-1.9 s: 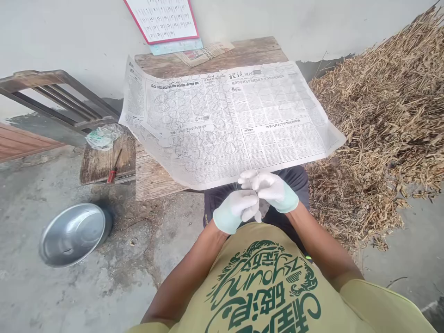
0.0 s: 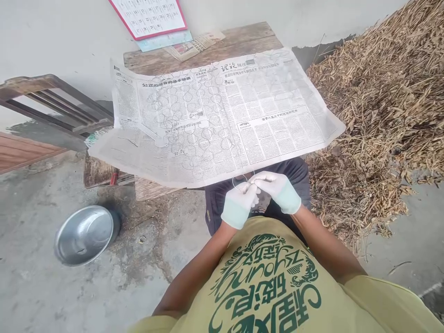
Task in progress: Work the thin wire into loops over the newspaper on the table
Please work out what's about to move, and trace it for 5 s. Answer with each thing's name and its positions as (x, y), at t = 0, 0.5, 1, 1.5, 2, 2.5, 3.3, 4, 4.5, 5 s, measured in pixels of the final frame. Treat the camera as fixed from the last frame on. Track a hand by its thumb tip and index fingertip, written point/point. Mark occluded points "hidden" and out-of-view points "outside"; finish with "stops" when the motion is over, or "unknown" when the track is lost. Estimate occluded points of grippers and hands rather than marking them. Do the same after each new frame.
thin metal wire: (244, 179) (252, 178) (251, 180) (253, 182) (251, 184) (252, 185) (251, 188) (253, 188) (256, 182) (257, 178)
left hand: (255, 186)/(259, 194) (245, 185)/(246, 178) (238, 177)/(237, 195) (243, 187)/(225, 194) stops
right hand: (256, 181)/(251, 184) (260, 175)/(257, 180) (260, 177)/(257, 177) (264, 176)/(258, 178) (264, 177)/(258, 179) (265, 178)/(259, 181) (262, 181)/(256, 183) (253, 185)/(253, 191) (254, 185)/(255, 194) unknown

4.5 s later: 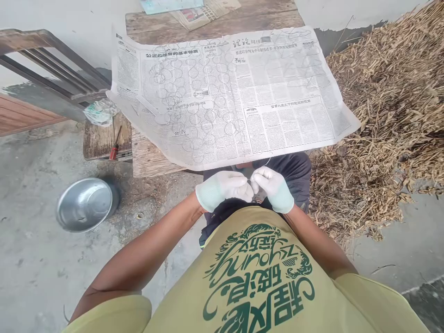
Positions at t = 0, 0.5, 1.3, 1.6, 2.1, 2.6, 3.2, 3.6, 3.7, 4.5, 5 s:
left hand: (248, 181)/(250, 189) (249, 188)/(244, 200) unknown

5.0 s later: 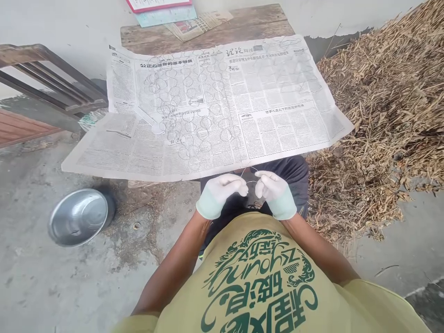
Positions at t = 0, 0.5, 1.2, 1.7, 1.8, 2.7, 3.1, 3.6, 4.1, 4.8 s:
thin metal wire: (250, 176) (248, 176) (248, 180) (246, 182) (246, 182) (246, 186) (246, 187) (247, 188) (247, 187) (252, 179)
left hand: (243, 183)/(245, 187) (243, 184)/(242, 192) (241, 191)/(239, 202) (238, 185)/(236, 197) (238, 185)/(235, 197) (243, 192)/(244, 202) (242, 190)/(243, 199) (240, 182)/(243, 190) (239, 181)/(241, 191) (236, 182)/(242, 188)
right hand: (260, 177)/(255, 176) (255, 184)/(248, 185) (258, 186)/(249, 191) (255, 184)/(246, 182) (256, 184)/(246, 183) (251, 185)/(247, 192) (251, 185)/(245, 188) (255, 186)/(248, 188) (254, 185)/(248, 187) (260, 175)/(255, 178)

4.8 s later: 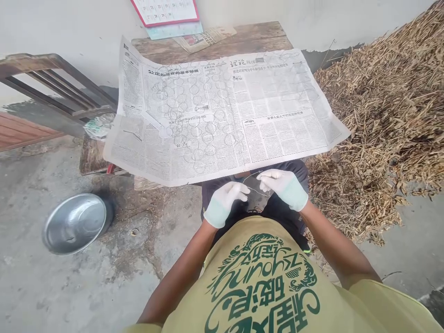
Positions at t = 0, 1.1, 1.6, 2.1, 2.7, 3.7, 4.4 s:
thin metal wire: hidden hidden hidden hidden hidden (250, 144) (246, 174)
left hand: (239, 185)/(245, 191) (231, 204)/(232, 213) (231, 206)/(231, 215) (233, 205)/(231, 214) (236, 207)/(235, 217) (242, 206)/(240, 216) (222, 170)/(239, 176)

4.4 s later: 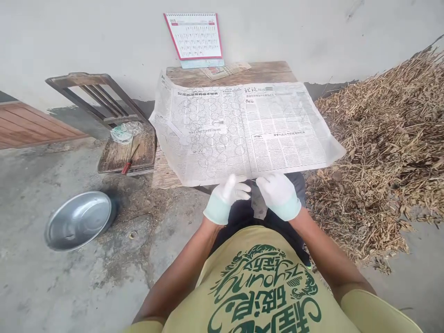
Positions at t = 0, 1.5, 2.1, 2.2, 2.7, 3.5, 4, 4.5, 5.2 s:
thin metal wire: (253, 180) (263, 187) (269, 189) (269, 189) (268, 186) (265, 193) (258, 191) (258, 187) (262, 192)
left hand: (233, 173)/(246, 182) (248, 173)/(253, 183) (262, 197)/(264, 199) (262, 198)/(265, 202) (262, 199)/(266, 205) (261, 202)/(264, 207) (264, 204)/(264, 211) (257, 196)/(259, 198) (260, 198)/(262, 198)
right hand: (262, 183)/(259, 189) (269, 181)/(266, 186) (274, 183)/(268, 191) (274, 184)/(269, 191) (272, 187)/(269, 192) (268, 186)/(267, 191) (261, 185)/(260, 190) (271, 175)/(263, 181) (266, 189)/(261, 190)

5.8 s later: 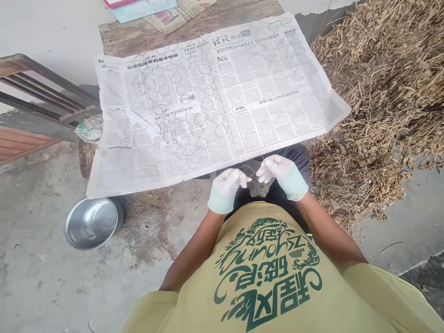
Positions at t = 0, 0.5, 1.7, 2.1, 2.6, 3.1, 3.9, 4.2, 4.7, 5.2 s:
thin metal wire: (251, 170) (254, 175) (260, 177) (259, 177) (256, 177) (256, 170) (264, 169) (265, 170) (267, 168) (264, 174)
left hand: (240, 169)/(243, 182) (245, 173)/(244, 192) (250, 181)/(238, 193) (247, 183)/(237, 194) (250, 194)/(238, 195) (255, 183)/(240, 193) (256, 190)/(239, 197) (255, 184)/(242, 195) (254, 179)/(239, 195) (257, 179)/(246, 196)
right hand: (261, 161)/(261, 167) (266, 182)/(257, 176) (267, 167)/(262, 171) (266, 167)/(261, 172) (260, 166)/(256, 170) (258, 174)/(252, 177) (262, 180)/(260, 190) (263, 180)/(258, 188) (263, 176)/(258, 185) (257, 182)/(262, 195)

